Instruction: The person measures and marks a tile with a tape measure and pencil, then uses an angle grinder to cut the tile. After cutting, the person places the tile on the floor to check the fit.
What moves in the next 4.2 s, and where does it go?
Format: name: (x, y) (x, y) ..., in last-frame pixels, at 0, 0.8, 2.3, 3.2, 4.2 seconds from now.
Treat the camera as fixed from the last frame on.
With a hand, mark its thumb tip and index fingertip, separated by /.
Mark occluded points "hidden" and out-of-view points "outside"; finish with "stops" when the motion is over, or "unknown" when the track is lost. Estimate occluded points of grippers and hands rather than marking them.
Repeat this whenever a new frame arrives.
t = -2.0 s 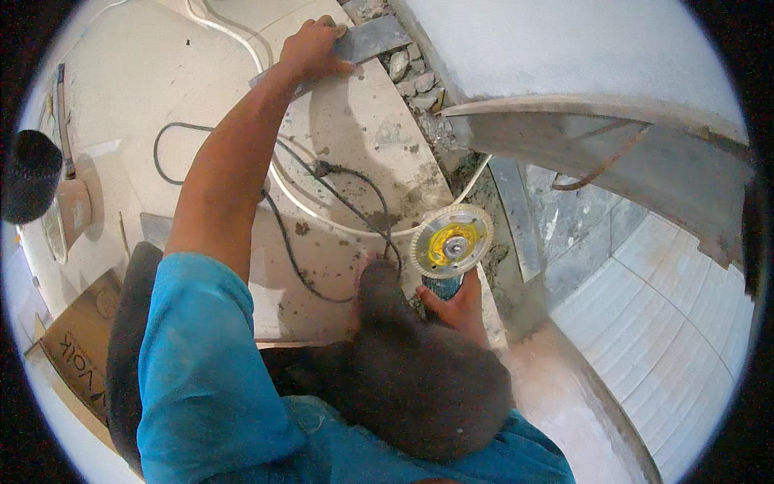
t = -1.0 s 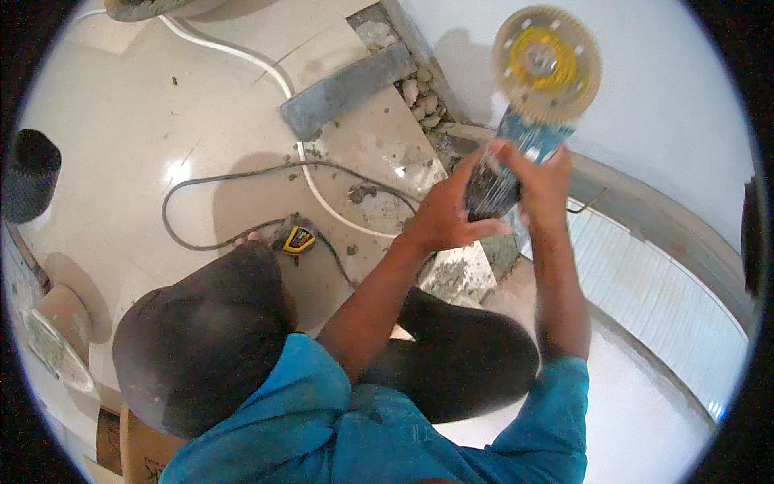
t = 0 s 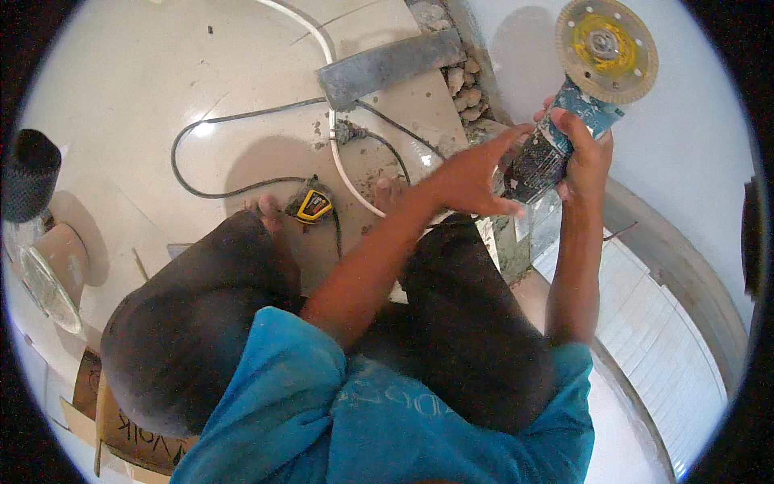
teal angle grinder with yellow disc: (573, 117) (536, 257) (533, 280) (554, 272) (551, 270)
black grinder plug and cord: (347, 131) (474, 135) (626, 230) (611, 195) hidden
left hand: (511, 208)/(518, 130) (456, 152)/(463, 143) (622, 226)/(616, 224) (608, 198)/(602, 199) (580, 202)/(571, 203)
right hand: (559, 110)/(560, 96) (529, 276)/(550, 248) (541, 279)/(533, 277) (558, 268)/(558, 274) (640, 84)/(619, 75)

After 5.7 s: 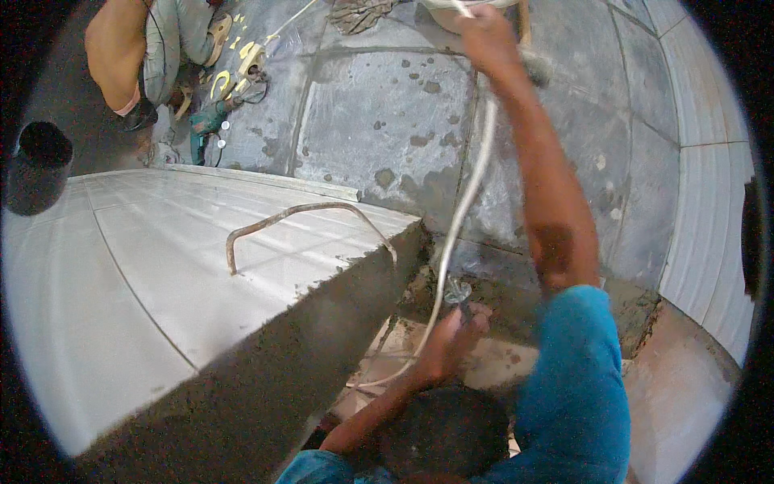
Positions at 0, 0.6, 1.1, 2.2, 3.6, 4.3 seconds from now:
black grinder plug and cord: (458, 295) (545, 208) (572, 297) (531, 248) (411, 127) (402, 133)
cream power strip with white cable: (250, 58) (346, 110) (382, 165) (440, 88) (410, 104) (394, 120)
left hand: (478, 317)/(481, 318) (569, 233)/(589, 241) (587, 315)/(581, 315) (552, 277)/(553, 278) (418, 135)/(416, 138) (403, 143)/(403, 149)
right hand: (459, 23)/(465, 16) (626, 371)/(628, 351) (495, 206)/(479, 218) (615, 153)/(612, 150) (418, 105)/(425, 94) (404, 120)/(404, 100)

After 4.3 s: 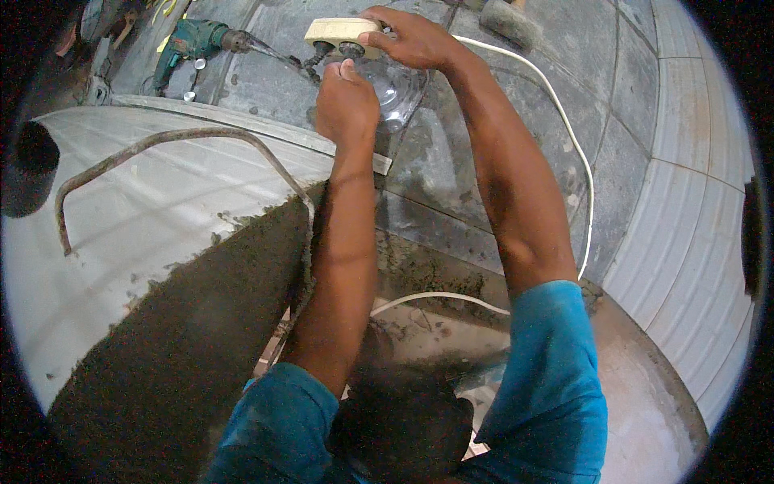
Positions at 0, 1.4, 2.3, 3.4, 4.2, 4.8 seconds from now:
black grinder plug and cord: (350, 53) (361, 49) (370, 42) stops
cream power strip with white cable: (343, 34) (359, 29) (378, 21) (351, 96) (371, 186) (280, 68)
left hand: (348, 63)/(346, 73) (363, 55)/(354, 52) (430, 162)/(413, 127) (377, 343)/(379, 328) (385, 325)/(388, 309) (333, 376)/(334, 365)
right hand: (357, 37)/(361, 17) (361, 23)/(370, 19) (487, 47)/(506, 24) (620, 317)/(632, 287) (672, 324)/(691, 309) (492, 379)/(492, 378)

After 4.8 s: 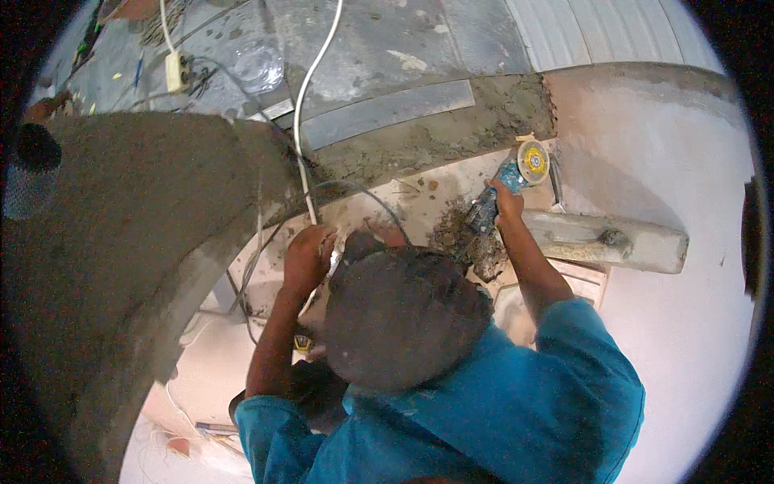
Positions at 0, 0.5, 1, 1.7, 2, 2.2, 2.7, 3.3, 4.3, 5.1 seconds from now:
teal angle grinder with yellow disc: (505, 181) (523, 201) (369, 369) (249, 419) (223, 394) (204, 372) (208, 343) (203, 334) (214, 337) (211, 322)
long gray tile strip: (223, 288) (223, 288) (221, 315) (213, 329) (214, 339) (214, 339) (214, 339) (214, 339) (206, 316) (206, 310)
left hand: (331, 239)/(328, 231) (223, 337)/(221, 337) (225, 344)/(200, 333) (228, 350)/(209, 342) (248, 371)/(228, 354) (260, 390)/(234, 359) (262, 353)/(238, 345) (245, 354)/(215, 345) (213, 318)/(194, 319) (212, 310)/(192, 309)
right hand: (493, 177)/(497, 182) (492, 206)/(525, 147) (383, 356)/(358, 327) (262, 413)/(241, 395) (232, 399)/(221, 371) (216, 380)/(204, 360) (217, 348)/(209, 337) (215, 345)/(203, 318) (230, 334)/(216, 318) (226, 324)/(209, 304)

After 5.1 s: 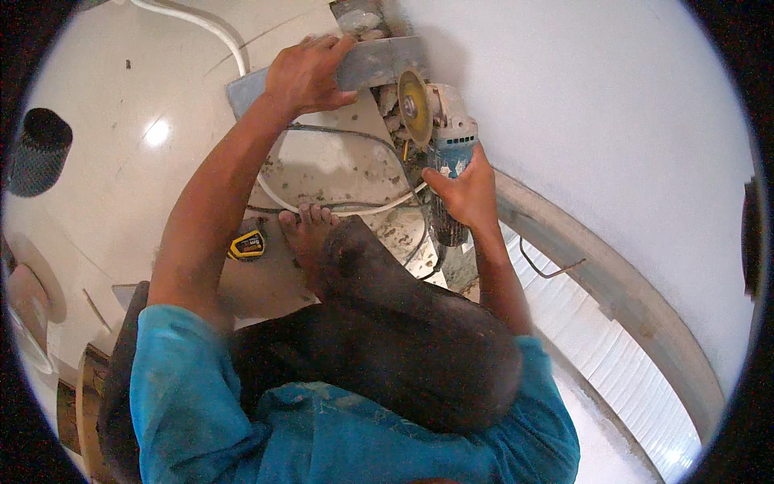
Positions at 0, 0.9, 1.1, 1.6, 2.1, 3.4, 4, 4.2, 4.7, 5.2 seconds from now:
teal angle grinder with yellow disc: (449, 155) (442, 141) (442, 140) (441, 141) (440, 141) (438, 124) (434, 108) stops
long gray tile strip: (336, 69) (323, 75) (322, 75) (321, 77) (319, 80) stops
left hand: (348, 89)/(350, 40) (343, 92)/(342, 45) stops
right hand: (425, 172)/(452, 139) (424, 159)/(444, 136) (423, 158)/(444, 136) (418, 162)/(442, 132) (418, 160)/(441, 131) (422, 141)/(438, 122) (417, 127)/(435, 107) stops

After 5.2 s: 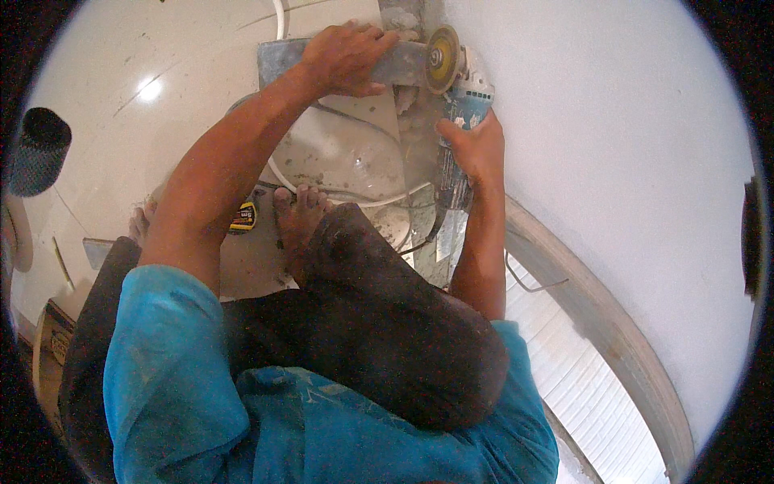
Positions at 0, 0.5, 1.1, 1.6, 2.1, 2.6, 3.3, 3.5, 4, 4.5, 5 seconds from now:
teal angle grinder with yellow disc: (464, 109) (465, 108) (463, 108) (463, 111) (460, 114) (458, 117) (459, 125) (462, 130) (469, 126) stops
long gray tile strip: (356, 59) (356, 61) (355, 62) (354, 63) (354, 64) (353, 63) (352, 61) (352, 61) (337, 59) (350, 68) (350, 68)
left hand: (376, 84)/(391, 36) (376, 82)/(393, 36) (373, 84)/(390, 39) (375, 84)/(392, 39) (375, 86)/(391, 39) (374, 84)/(390, 38) (380, 84)/(395, 36) (379, 85)/(392, 38) (378, 86)/(387, 39) (438, 234)/(424, 202) (461, 233)/(445, 185)
right hand: (445, 126)/(463, 113) (444, 123)/(462, 111) (444, 123)/(460, 110) (444, 124)/(460, 112) (443, 130)/(458, 118) (441, 135)/(457, 121) (436, 141)/(459, 128) (440, 144)/(463, 130) (450, 134)/(455, 116) (457, 137)/(458, 116) (466, 141)/(450, 111)

